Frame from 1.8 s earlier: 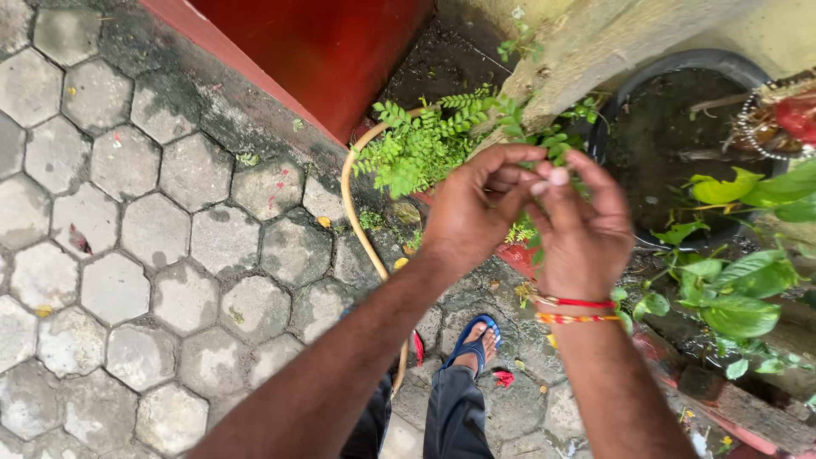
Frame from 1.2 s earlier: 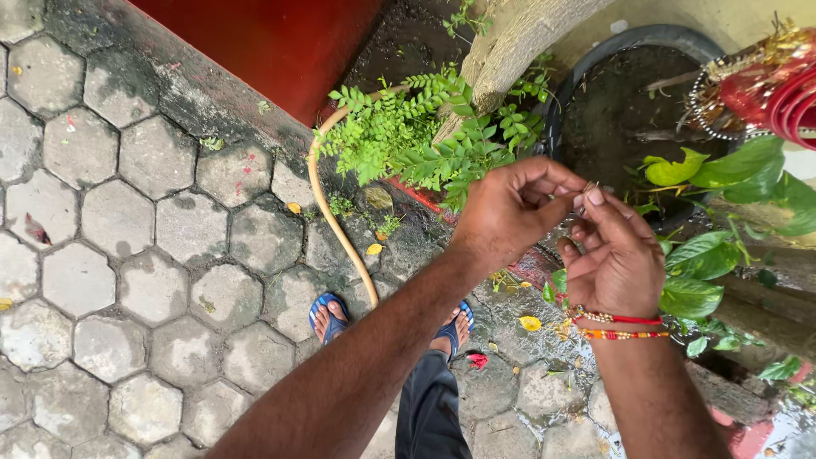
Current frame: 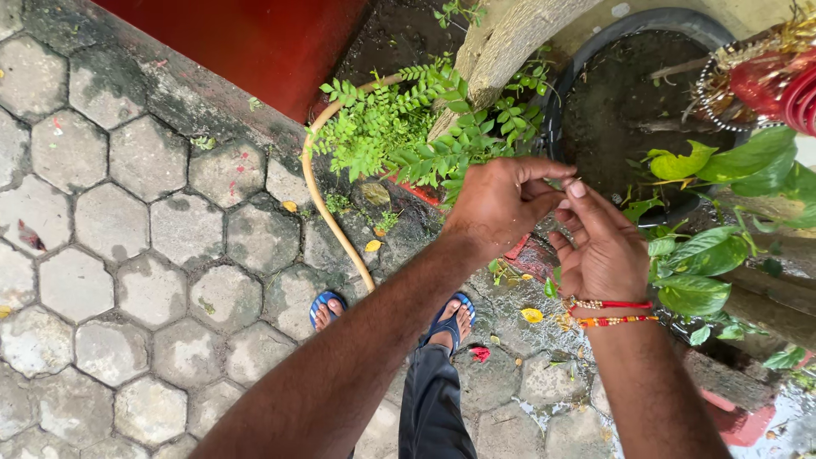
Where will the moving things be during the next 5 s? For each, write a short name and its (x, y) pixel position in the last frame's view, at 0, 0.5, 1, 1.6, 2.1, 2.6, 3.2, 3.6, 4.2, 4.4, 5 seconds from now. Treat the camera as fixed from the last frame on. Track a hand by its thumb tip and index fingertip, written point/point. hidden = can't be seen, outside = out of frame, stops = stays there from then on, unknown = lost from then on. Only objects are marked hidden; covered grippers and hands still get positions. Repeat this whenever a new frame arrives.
bunch of small dry twigs: (565, 182) (550, 134) (545, 138) (574, 154) (575, 156) (555, 131) (558, 119) (555, 120) (554, 121) (550, 116) (579, 124)
left hand: (563, 198)/(569, 170) (553, 138)/(554, 129) (545, 140)/(547, 135) (563, 150)/(570, 137) (567, 164)/(575, 151) (548, 137)/(563, 116) (559, 125)/(563, 121) (558, 124)/(561, 115) (554, 126)/(558, 117) (553, 122)/(558, 113) (575, 128)/(578, 120)
right hand: (578, 192)/(575, 187) (594, 142)/(596, 131) (582, 147)/(587, 148) (597, 154)/(600, 146) (586, 145)/(586, 139) (615, 97)/(620, 76) (596, 82)/(601, 63) (597, 75)/(601, 65) (607, 65)/(625, 49) (624, 81)/(648, 64) (591, 124)/(611, 106)

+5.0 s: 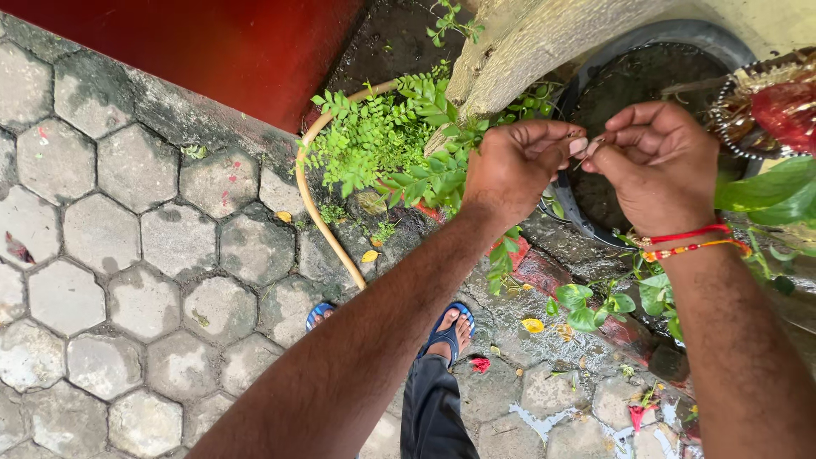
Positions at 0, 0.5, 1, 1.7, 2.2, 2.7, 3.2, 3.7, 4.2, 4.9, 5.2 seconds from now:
bunch of small dry twigs: (581, 140) (576, 148) (570, 147) (556, 136) (569, 132) (565, 146) (553, 143) (554, 144) (551, 138) (572, 139) (557, 138)
left hand: (578, 145)/(581, 136) (569, 158)/(574, 152) (563, 158)/(570, 154) (555, 147)/(561, 133) (562, 141)/(568, 131) (557, 158)/(568, 148) (550, 154)/(553, 151) (554, 152)/(555, 149) (549, 146)/(554, 142) (565, 150)/(573, 142) (549, 152)/(552, 140)
right hand: (593, 140)/(614, 122) (588, 148)/(590, 131) (602, 131)/(599, 112) (608, 90)/(607, 89) (589, 132)/(592, 123) (579, 147)/(579, 134) (595, 109)/(601, 98) (592, 113)/(592, 104) (599, 109)/(599, 101) (585, 146)/(581, 134) (576, 149)/(564, 132)

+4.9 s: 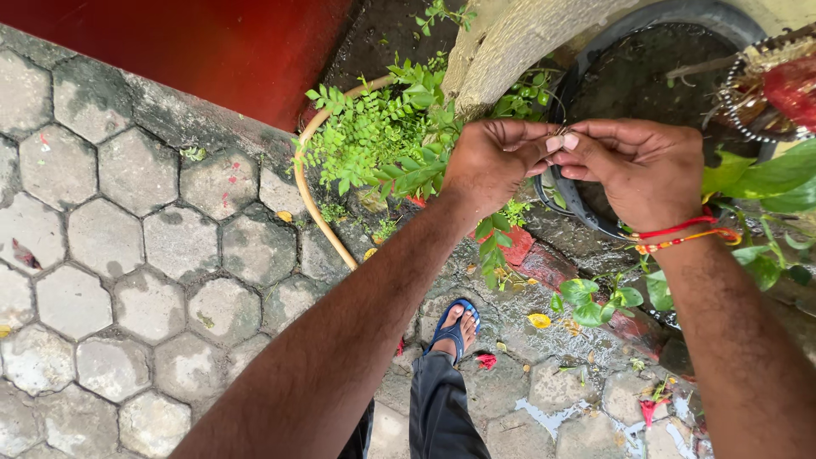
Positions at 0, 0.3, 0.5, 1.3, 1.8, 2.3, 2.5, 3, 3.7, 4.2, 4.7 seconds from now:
bunch of small dry twigs: (561, 131) (545, 131) (534, 135) (532, 128) (553, 129) (546, 129) (538, 117) (543, 121) (569, 129) (556, 139) (548, 129)
left hand: (554, 143)/(562, 135) (538, 145)/(541, 133) (525, 142)/(534, 130) (531, 136)/(536, 127) (549, 143)/(550, 136) (540, 140)/(552, 130) (536, 133)/(536, 128) (541, 125)/(547, 121) (559, 144)/(565, 132) (542, 150)/(556, 143) (540, 138)/(552, 132)
right hand: (574, 139)/(569, 126) (564, 142)/(553, 125) (575, 153)/(549, 130) (574, 95)/(580, 101) (573, 125)/(576, 121) (573, 121)/(571, 114) (600, 120)/(599, 114) (564, 131)/(572, 125) (585, 140)/(589, 132) (615, 104)/(619, 87) (598, 68)/(611, 59)

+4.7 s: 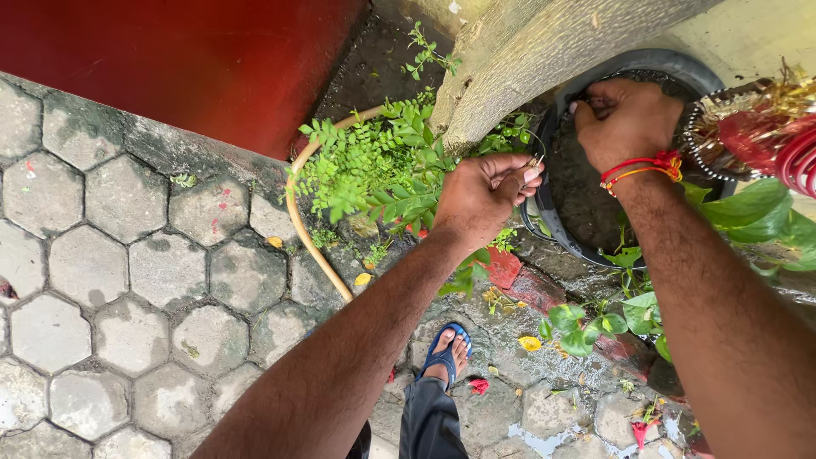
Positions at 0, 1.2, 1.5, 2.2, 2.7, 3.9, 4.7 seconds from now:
bunch of small dry twigs: (535, 162) (550, 147) (553, 157) (560, 155) (552, 153) (564, 132) (549, 139)
left hand: (527, 171)/(539, 164) (535, 160)/(541, 145) (539, 169)/(544, 153) (553, 166)/(563, 159) (550, 163)/(556, 152) (558, 151)/(564, 139) (549, 149)/(553, 146)
right hand: (580, 105)/(591, 97) (581, 156)/(584, 146) (568, 170)/(567, 157) (574, 160)/(573, 142) (581, 168)/(583, 125) (661, 148)/(652, 97) (615, 105)/(621, 91)

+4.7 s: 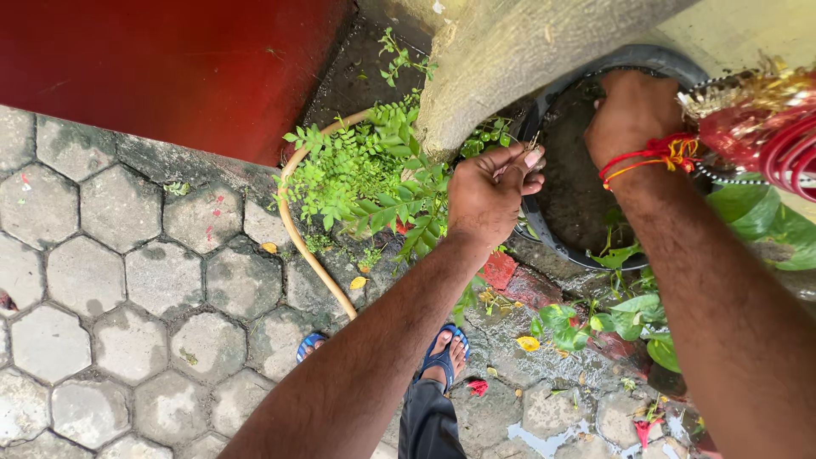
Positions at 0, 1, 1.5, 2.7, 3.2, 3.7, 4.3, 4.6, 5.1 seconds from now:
bunch of small dry twigs: (534, 143) (518, 145) (517, 144) (546, 151) (558, 160) (545, 149) (541, 149) (542, 145) (562, 172)
left hand: (534, 153)/(539, 150) (515, 155)/(516, 152) (514, 155)/(518, 152) (536, 165)/(549, 156) (545, 172)/(560, 164) (539, 164)/(547, 155) (537, 162)/(547, 154) (538, 157)/(546, 150) (553, 183)/(565, 175)
right hand: (600, 106)/(606, 91) (609, 87)/(606, 80) (607, 92)/(613, 89) (561, 168)/(557, 152) (577, 159)/(590, 130) (587, 92)/(597, 83) (609, 70)/(609, 72) (589, 151)/(585, 148) (583, 186)/(583, 173)

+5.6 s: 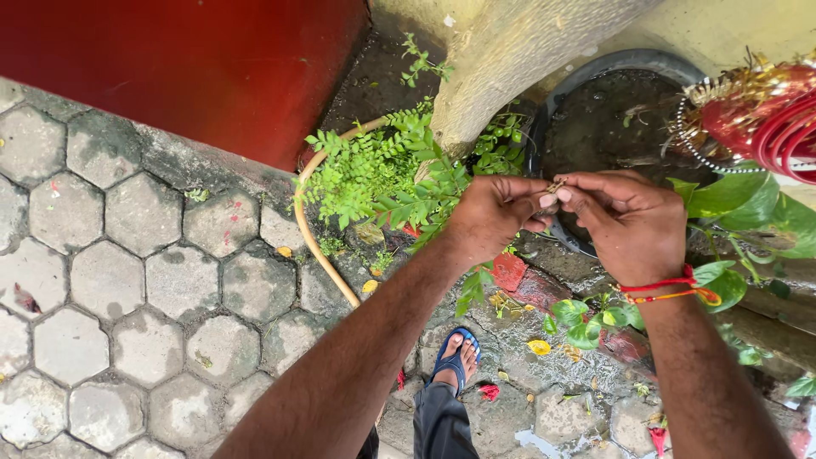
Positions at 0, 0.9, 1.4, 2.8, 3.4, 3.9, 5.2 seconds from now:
bunch of small dry twigs: (555, 187) (506, 205) (502, 201) (503, 203) (509, 202) (518, 199) (580, 174)
left hand: (542, 200)/(557, 189) (498, 216)/(512, 206) (498, 214)/(509, 206) (497, 213)/(509, 205) (502, 214)/(511, 206) (510, 211)/(523, 206) (573, 185)/(583, 180)
right hand: (570, 190)/(567, 171) (534, 248)/(579, 211) (554, 211)/(560, 189) (552, 183)/(548, 173) (548, 181)/(545, 172) (577, 175)/(578, 165) (599, 185)/(595, 166)

